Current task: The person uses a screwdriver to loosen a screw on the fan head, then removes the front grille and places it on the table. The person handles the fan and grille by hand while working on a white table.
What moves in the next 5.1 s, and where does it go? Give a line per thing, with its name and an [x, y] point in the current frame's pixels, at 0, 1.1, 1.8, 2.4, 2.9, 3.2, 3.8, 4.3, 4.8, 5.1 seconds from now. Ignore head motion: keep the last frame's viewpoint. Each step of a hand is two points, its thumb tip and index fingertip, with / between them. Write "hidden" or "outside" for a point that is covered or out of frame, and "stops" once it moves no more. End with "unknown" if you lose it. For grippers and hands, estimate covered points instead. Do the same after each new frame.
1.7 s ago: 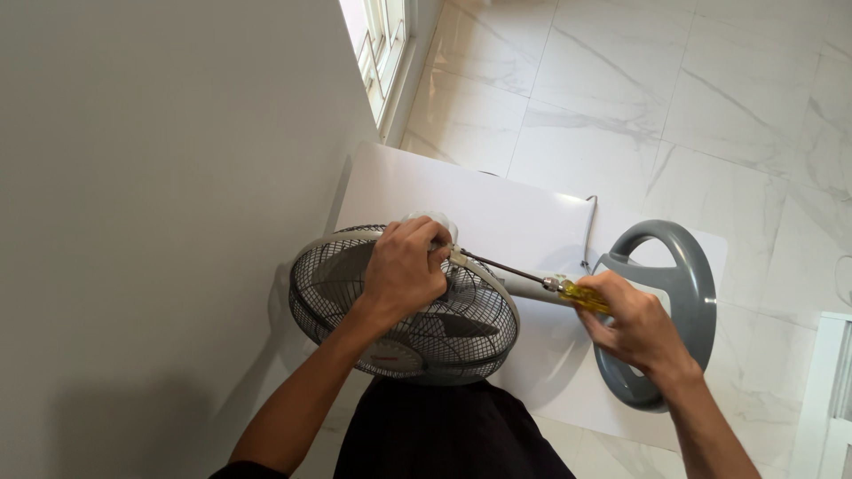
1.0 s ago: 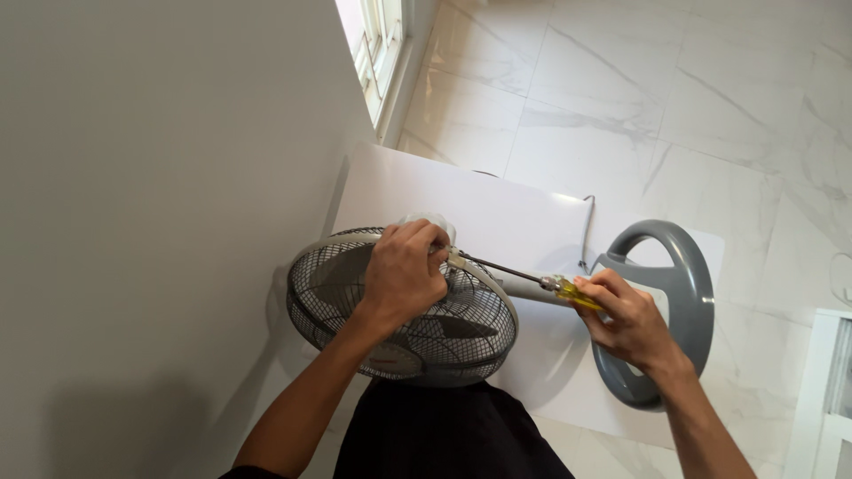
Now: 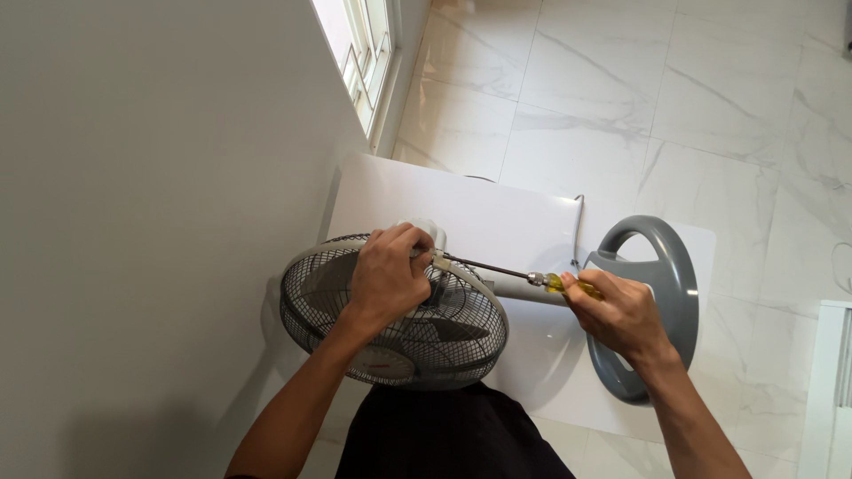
right hand: [563, 286]/[566, 282] [559, 302]/[555, 280] [556, 308]/[550, 288] [564, 310]/[552, 292] [559, 299]/[557, 293] [578, 298]/[564, 284] [564, 309]/[565, 288] [561, 302]/[562, 275] stops

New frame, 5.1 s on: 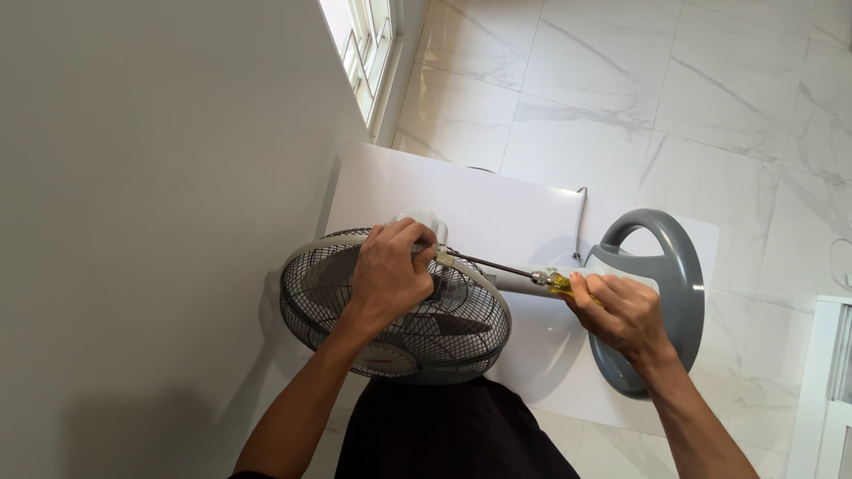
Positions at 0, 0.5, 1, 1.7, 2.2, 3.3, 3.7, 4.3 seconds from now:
left hand: [429, 253]/[429, 247] [430, 255]/[430, 249] [429, 258]/[430, 252] [429, 259]/[430, 252] [432, 260]/[432, 256] [416, 258]/[412, 247] stops
right hand: [565, 290]/[572, 277] [588, 272]/[572, 266] [582, 314]/[583, 294] [575, 294]/[563, 298] [564, 302]/[568, 285] [586, 300]/[583, 284] [601, 283]/[582, 285] [593, 296]/[599, 276]

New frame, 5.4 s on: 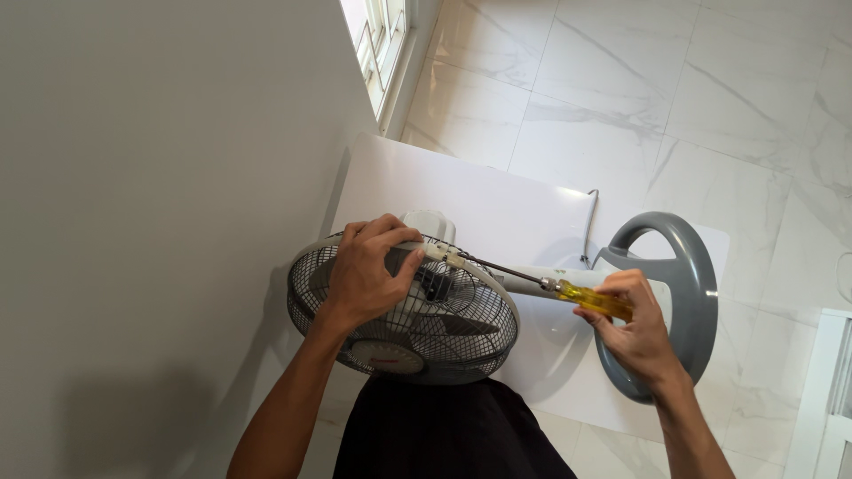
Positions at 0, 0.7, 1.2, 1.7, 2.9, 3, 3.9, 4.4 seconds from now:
left hand: [422, 257]/[417, 241] [421, 254]/[418, 241] [425, 255]/[421, 239] [432, 262]/[431, 246] [439, 267]/[436, 248] [439, 267]/[436, 247] stops
right hand: [578, 311]/[596, 291] [571, 309]/[583, 296] [574, 316]/[579, 297] [583, 303]/[572, 286] [575, 313]/[570, 296] [582, 299]/[568, 292] [574, 315]/[571, 298] [575, 306]/[562, 292]

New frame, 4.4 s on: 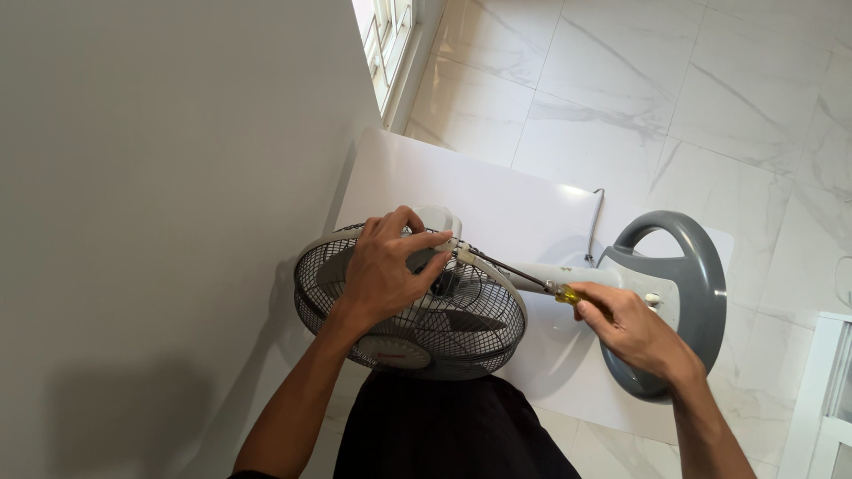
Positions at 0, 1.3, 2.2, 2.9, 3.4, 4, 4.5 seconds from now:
right hand: [577, 305]/[564, 291] [574, 304]/[573, 283] [570, 301]/[573, 278] [568, 308]/[575, 282] [574, 302]/[577, 283] [564, 308]/[569, 291] [576, 303]/[559, 272]

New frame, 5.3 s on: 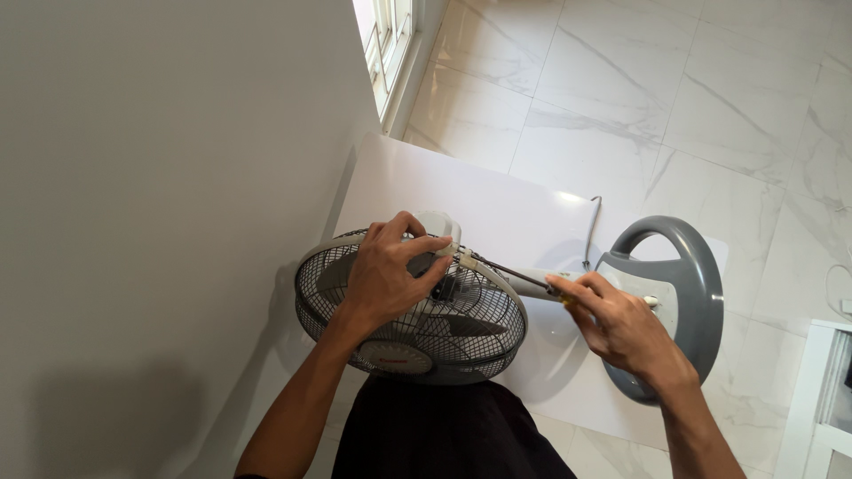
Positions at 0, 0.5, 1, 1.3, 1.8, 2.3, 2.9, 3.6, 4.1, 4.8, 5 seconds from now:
right hand: [568, 312]/[544, 272] [566, 313]/[552, 274] [571, 307]/[550, 270] [567, 307]/[559, 275] [565, 310]/[551, 276] [565, 310]/[548, 272] [573, 305]/[552, 267] [554, 302]/[545, 267] [557, 311]/[542, 272] [575, 313]/[564, 280] [578, 311]/[568, 276]

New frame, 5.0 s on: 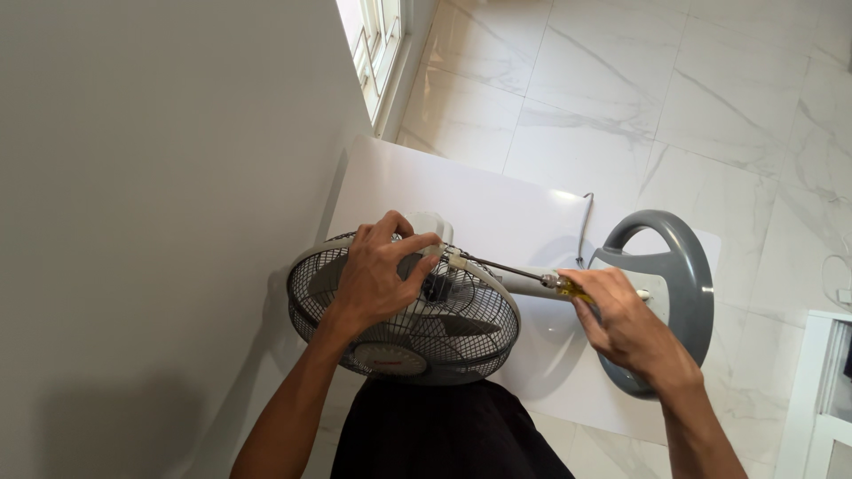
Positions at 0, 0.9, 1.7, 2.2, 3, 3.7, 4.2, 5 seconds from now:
yellow-handled screwdriver: [550, 281] [549, 276] [550, 277] [554, 280] [557, 288] [553, 297] [561, 294] [580, 288]
left hand: [437, 261]/[434, 244] [437, 259]/[436, 242] [437, 261]/[436, 243] [438, 258]/[437, 243] [437, 256]/[435, 240] [450, 329]/[438, 224] [452, 318]/[437, 229] [449, 318]/[442, 226]
right hand: [572, 303]/[560, 270] [570, 289]/[574, 282] [571, 296]/[568, 275] [566, 297]/[572, 274] [560, 304]/[569, 288] [544, 318]/[561, 309] [557, 309]/[572, 302] [577, 302]/[597, 294]

